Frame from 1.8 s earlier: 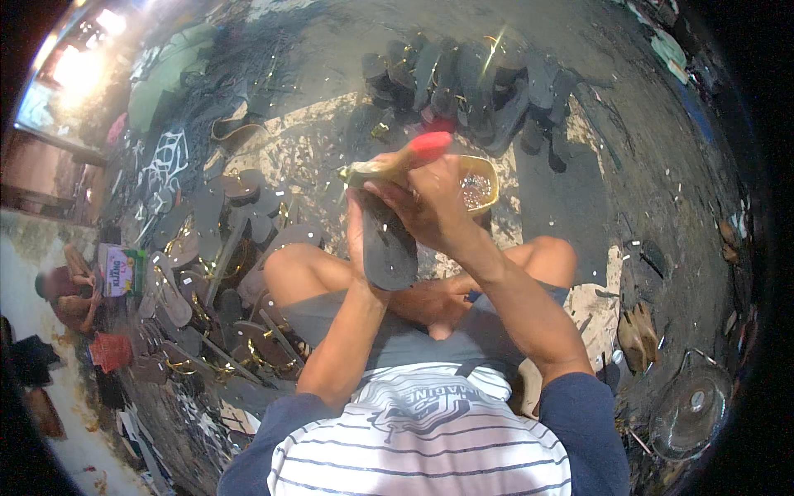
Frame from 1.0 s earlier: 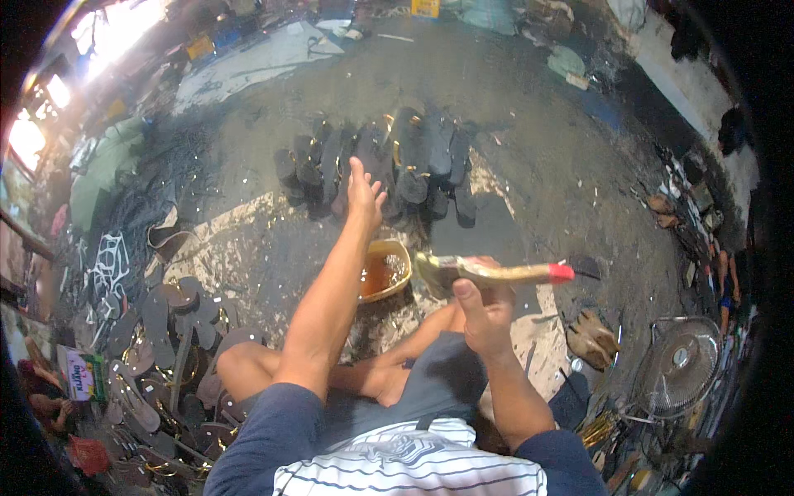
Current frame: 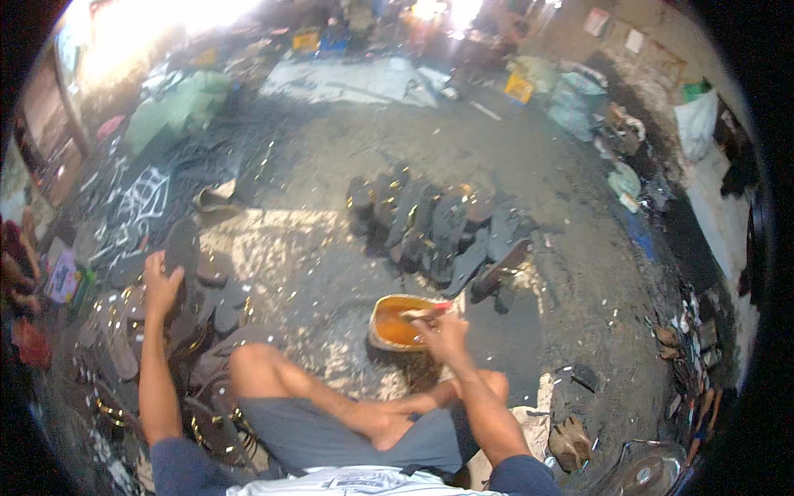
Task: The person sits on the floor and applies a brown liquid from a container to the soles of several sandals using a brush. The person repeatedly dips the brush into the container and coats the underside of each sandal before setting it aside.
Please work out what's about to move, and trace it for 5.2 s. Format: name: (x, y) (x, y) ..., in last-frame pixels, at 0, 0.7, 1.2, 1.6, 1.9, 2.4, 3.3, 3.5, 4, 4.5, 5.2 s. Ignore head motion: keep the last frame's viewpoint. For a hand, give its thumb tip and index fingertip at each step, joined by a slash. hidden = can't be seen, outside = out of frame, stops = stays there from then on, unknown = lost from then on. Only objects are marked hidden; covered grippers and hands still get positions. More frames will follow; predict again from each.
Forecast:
wooden brush with red tip: (426, 312) (503, 284) (472, 298) (463, 290) (368, 299) (372, 330) (380, 310) (411, 308) (489, 300) (373, 373) (417, 383)
dark sandal with gold straps: (181, 258) (247, 372) (260, 376) (278, 361) (320, 377) (321, 379) (325, 396) (321, 422) (309, 346) (323, 317) (368, 323)
left hand: (177, 270)/(166, 260) (275, 392)/(250, 352) (301, 395)/(275, 331) (272, 349)/(280, 322) (277, 367)/(315, 338) (278, 359)/(318, 337) (282, 379)/(324, 358) (274, 401)/(327, 390) (279, 332)/(322, 328) (286, 297)/(334, 292) (357, 293)/(396, 303)
right hand: (419, 324)/(426, 318) (481, 292)/(484, 284) (454, 301)/(450, 295) (432, 298)/(429, 291) (340, 321)/(349, 301) (341, 351)/(345, 333) (370, 326)/(378, 315) (407, 320)/(415, 312) (465, 315)/(470, 309) (348, 388)/(348, 370) (394, 400)/(397, 381)

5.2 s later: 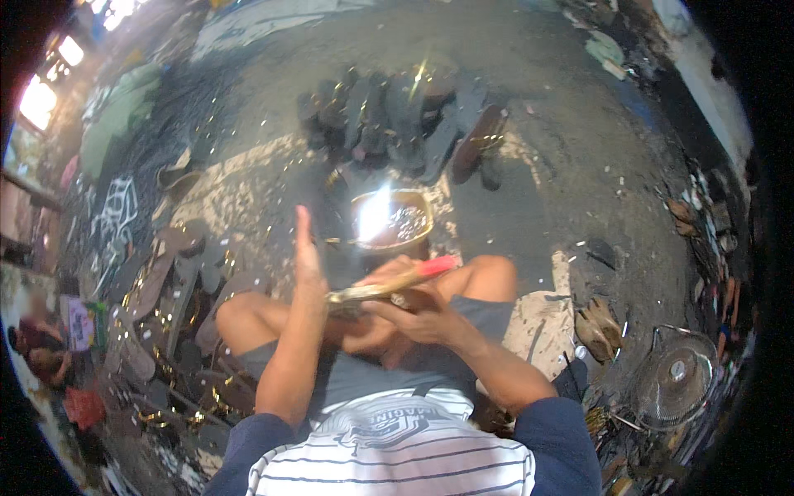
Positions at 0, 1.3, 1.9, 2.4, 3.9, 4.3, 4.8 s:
wooden brush with red tip: (392, 283) (380, 207) (485, 151) (315, 258) (344, 258) (327, 256) (400, 217)
dark sandal with gold straps: (177, 310) (231, 325) (245, 322) (298, 308) (269, 232) (290, 220) (295, 227)
left hand: (305, 202)/(353, 199) (210, 336)/(206, 313) (209, 296)/(233, 280) (236, 280)/(283, 253) (243, 236)/(280, 201) (254, 229)/(294, 205) (261, 225)/(301, 216)
right hand: (372, 308)/(369, 285) (379, 216)/(388, 204) (459, 152)/(458, 151) (294, 281)/(294, 257) (325, 269)/(324, 240) (326, 267)/(308, 256) (376, 247)/(373, 226)

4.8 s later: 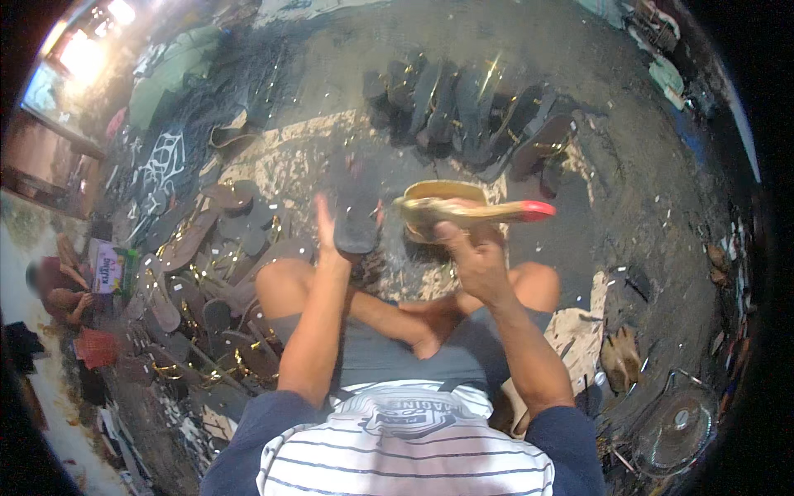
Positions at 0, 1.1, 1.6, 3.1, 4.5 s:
wooden brush with red tip: (471, 212) (564, 214) (463, 195) (458, 168) (470, 177)
dark sandal with gold straps: (356, 202) (429, 89) stops
dark sandal with gold straps: (189, 241) (172, 246) (182, 211) (372, 303) (358, 316)
left hand: (324, 194)/(366, 191) (216, 188)/(224, 197) (173, 238)/(168, 228) (321, 266)/(385, 247) (319, 330)/(367, 311)
right hand: (443, 236)/(443, 215) (556, 214)/(552, 223) (453, 208)/(460, 197) (412, 192)/(411, 179) (452, 189)/(458, 178)

